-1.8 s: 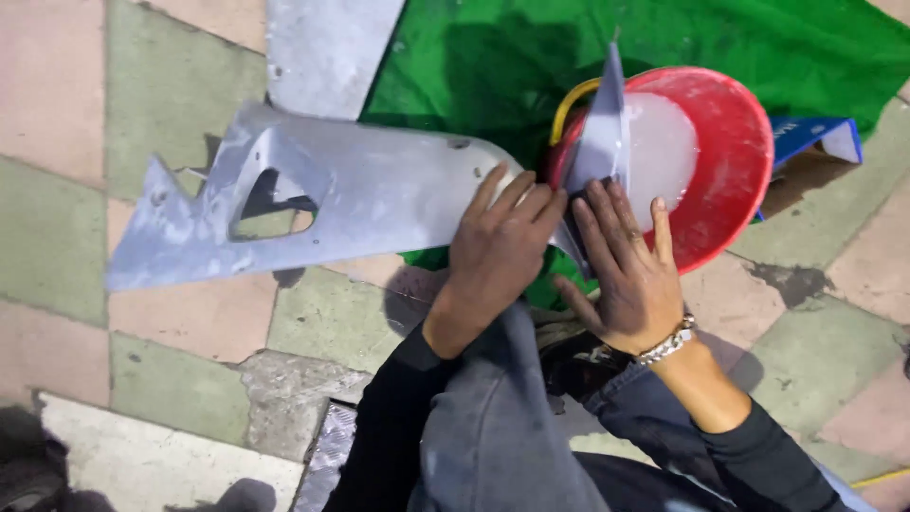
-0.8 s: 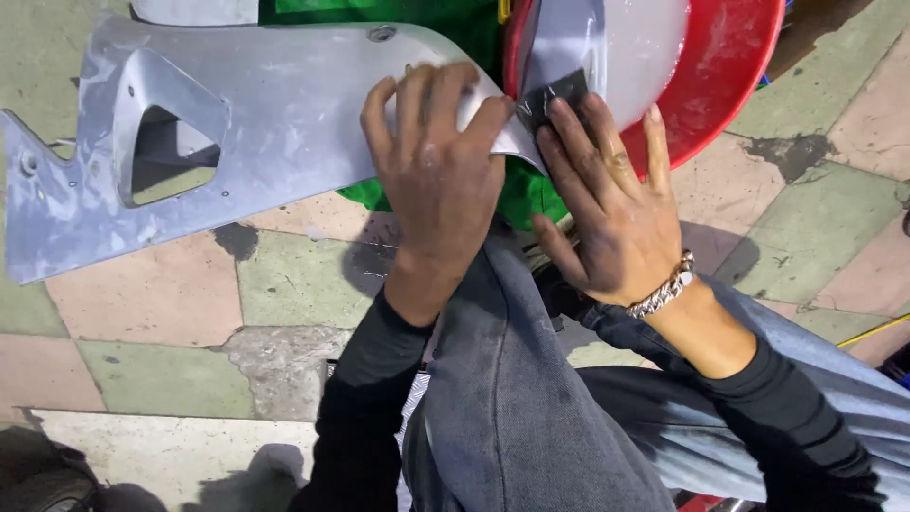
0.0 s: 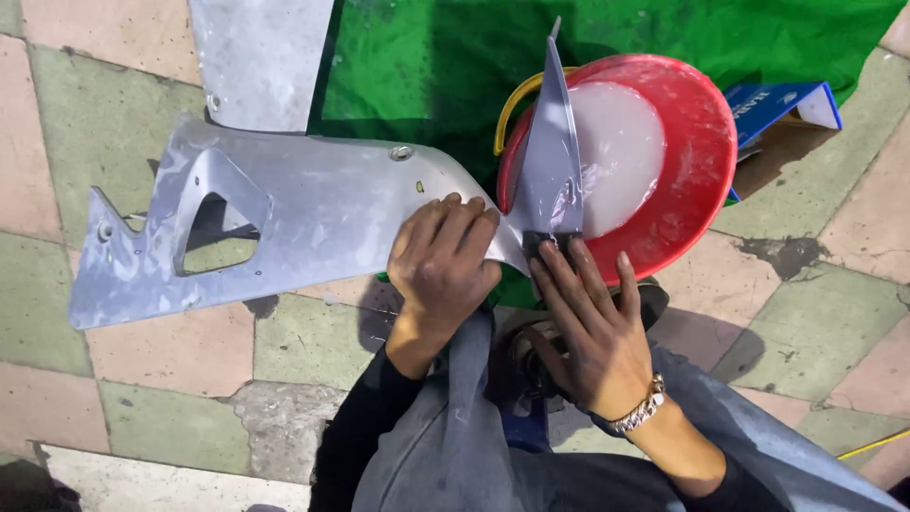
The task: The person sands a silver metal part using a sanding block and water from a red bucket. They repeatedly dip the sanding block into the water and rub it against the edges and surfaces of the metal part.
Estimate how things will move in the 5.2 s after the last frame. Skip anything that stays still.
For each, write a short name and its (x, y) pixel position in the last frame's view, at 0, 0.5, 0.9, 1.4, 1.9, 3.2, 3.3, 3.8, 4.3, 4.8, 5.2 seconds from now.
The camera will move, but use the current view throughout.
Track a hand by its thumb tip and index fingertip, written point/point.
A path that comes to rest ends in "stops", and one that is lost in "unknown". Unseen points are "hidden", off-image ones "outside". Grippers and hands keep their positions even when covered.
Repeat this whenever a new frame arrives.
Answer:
black sanding pad: (552, 246) (534, 212) (516, 185) (536, 225) (513, 190) (537, 223) (540, 222) (545, 242) (536, 201) (534, 224) (540, 218)
left hand: (468, 215)/(497, 213) (469, 204)/(488, 218) (469, 231)/(479, 217) (469, 235)/(480, 226) (464, 228)/(474, 224) (482, 249)/(489, 214) (507, 269)/(492, 209) (503, 250)/(459, 195) stops
right hand: (530, 324)/(531, 262) (516, 292)/(503, 221) (512, 282)/(496, 198) (527, 318)/(517, 238) (501, 284)/(496, 206) (523, 287)/(512, 226) (522, 287)/(514, 225) (526, 323)/(522, 245) (516, 290)/(502, 209) (525, 308)/(509, 230) (521, 308)/(506, 224)

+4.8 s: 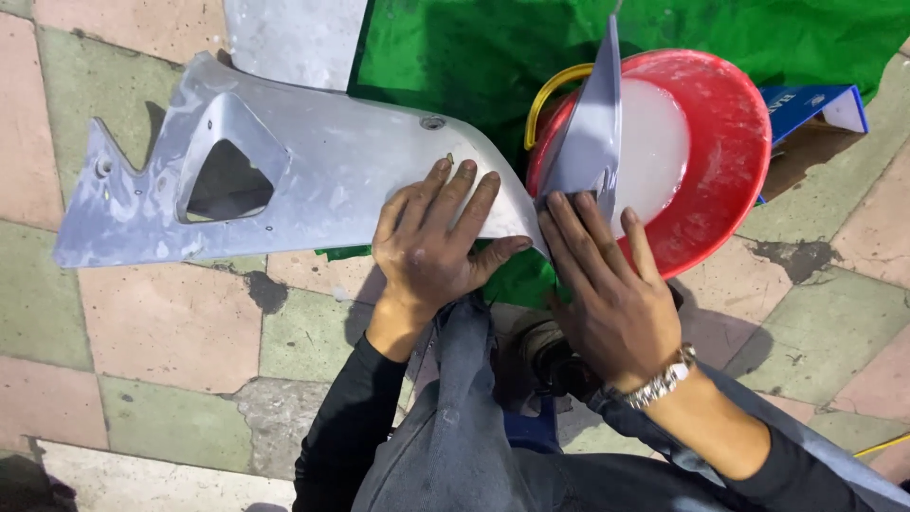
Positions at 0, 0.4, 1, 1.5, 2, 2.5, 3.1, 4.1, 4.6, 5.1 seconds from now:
black sanding pad: (569, 206) (575, 201) (577, 210) (572, 181) (577, 212) (561, 180) (566, 188) (577, 187) (574, 209) (577, 252)
right hand: (553, 296)/(544, 212) (548, 295)/(541, 205) (553, 297)/(544, 215) (542, 279)/(536, 191) (555, 292)/(548, 217) (550, 280)/(535, 196) (551, 279)/(536, 198) (546, 266)/(534, 195) (557, 296)/(536, 218) (562, 326)/(555, 256)

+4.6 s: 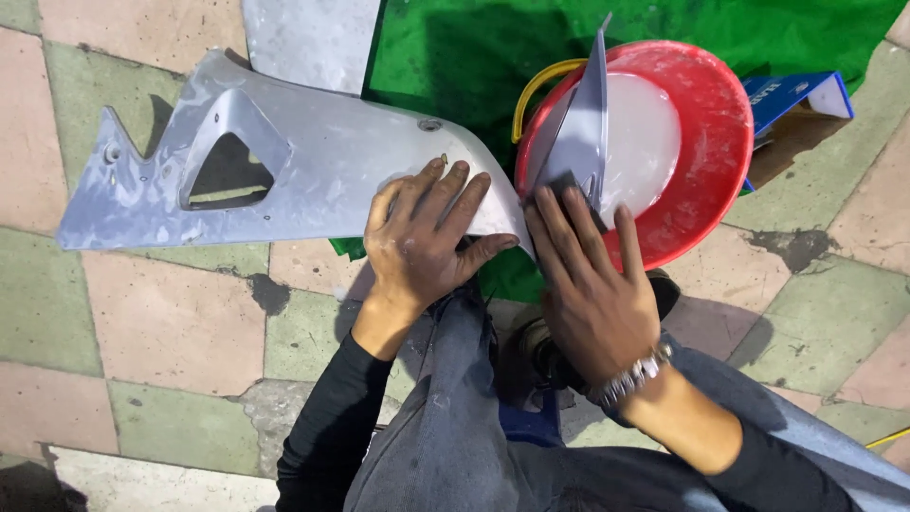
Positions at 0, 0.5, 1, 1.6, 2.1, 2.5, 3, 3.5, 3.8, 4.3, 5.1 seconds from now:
silver fairing panel with triangular cutout: (357, 171) (357, 165) (361, 162) (360, 161) (364, 157) (357, 151) (357, 140) (351, 156) (357, 161) (354, 161) (356, 153)
black sanding pad: (567, 196) (571, 238) (568, 203) (565, 226) (617, 196) (603, 187) (552, 217) (570, 234) (541, 228) (519, 222) (518, 217)
right hand: (554, 282)/(531, 205) (559, 311)/(550, 241) (558, 273)/(531, 203) (553, 292)/(542, 226) (619, 201)/(609, 190) (601, 182)/(615, 178) (563, 226)/(556, 209) (591, 216)/(602, 199) (560, 218)/(563, 222) (529, 259)/(544, 222) (504, 301)/(535, 208)

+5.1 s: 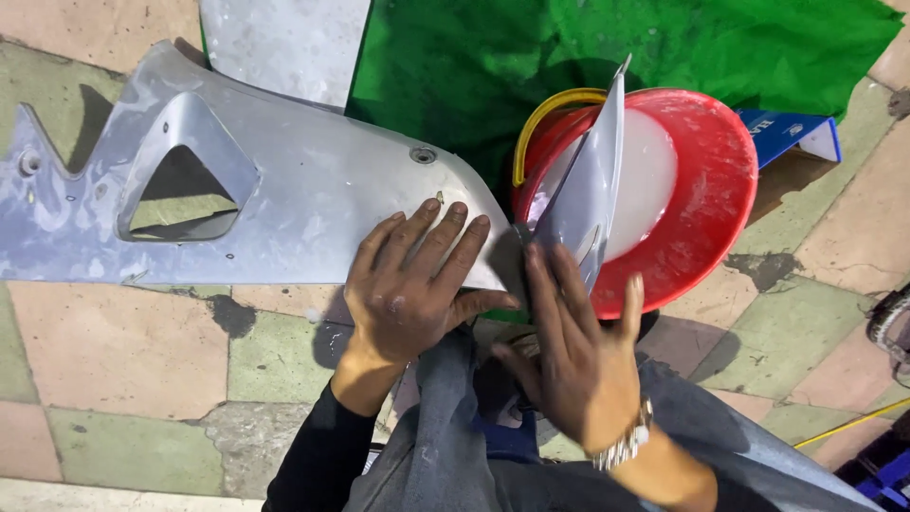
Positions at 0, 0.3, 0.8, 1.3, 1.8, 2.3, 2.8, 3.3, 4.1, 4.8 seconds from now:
black sanding pad: (512, 263) (513, 263) (508, 242) (514, 259) (513, 259) (517, 259) (519, 260) (519, 253) (517, 253) (625, 197)
right hand: (495, 349)/(532, 259) (505, 340)/(532, 257) (492, 316)/(529, 235) (489, 337)/(529, 252) (496, 332)/(536, 253) (495, 340)/(535, 254) (496, 347)/(536, 264) (498, 339)/(537, 255) (502, 326)/(529, 246) (615, 211)/(621, 202)

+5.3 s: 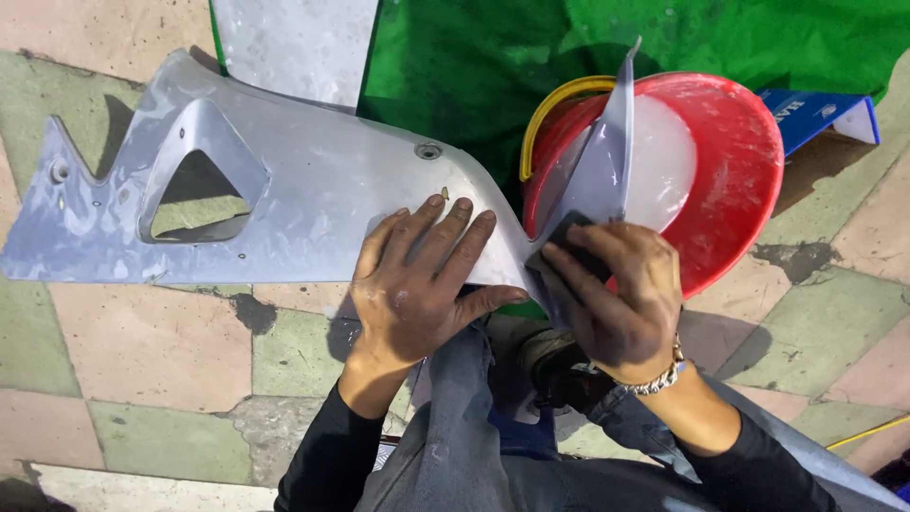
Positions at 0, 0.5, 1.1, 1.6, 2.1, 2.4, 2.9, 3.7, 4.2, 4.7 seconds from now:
black sanding pad: (566, 253) (567, 256) (560, 252) (574, 248) (562, 245) (562, 243) (565, 243) (572, 246) (565, 246) (563, 231)
right hand: (545, 269)/(551, 251) (582, 300)/(551, 269) (575, 275)/(545, 248) (607, 273)/(553, 252) (599, 305)/(551, 248) (589, 305)/(546, 238) (600, 302)/(550, 243) (602, 308)/(552, 250) (585, 312)/(544, 248) (560, 357)/(545, 248)

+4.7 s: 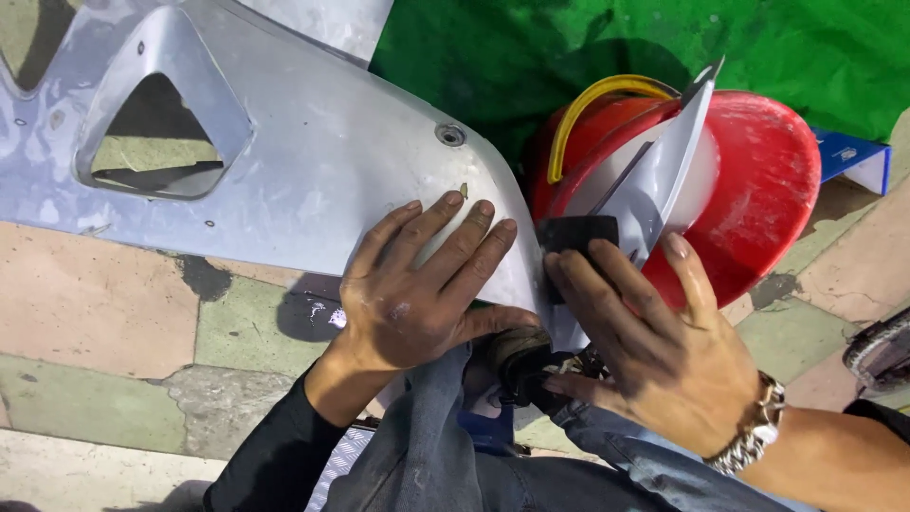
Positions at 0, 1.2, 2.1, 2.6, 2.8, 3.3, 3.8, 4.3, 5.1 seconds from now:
black sanding pad: (577, 249) (594, 273) (607, 268) (599, 266) (589, 250) (600, 281) (590, 272) (586, 249) (603, 238)
right hand: (557, 384)/(558, 266) (570, 379)/(576, 294) (606, 347)/(575, 275) (607, 353)/(570, 266) (599, 354)/(562, 252) (604, 359)/(571, 277) (588, 364)/(562, 282) (590, 333)/(562, 258) (592, 314)/(579, 234)

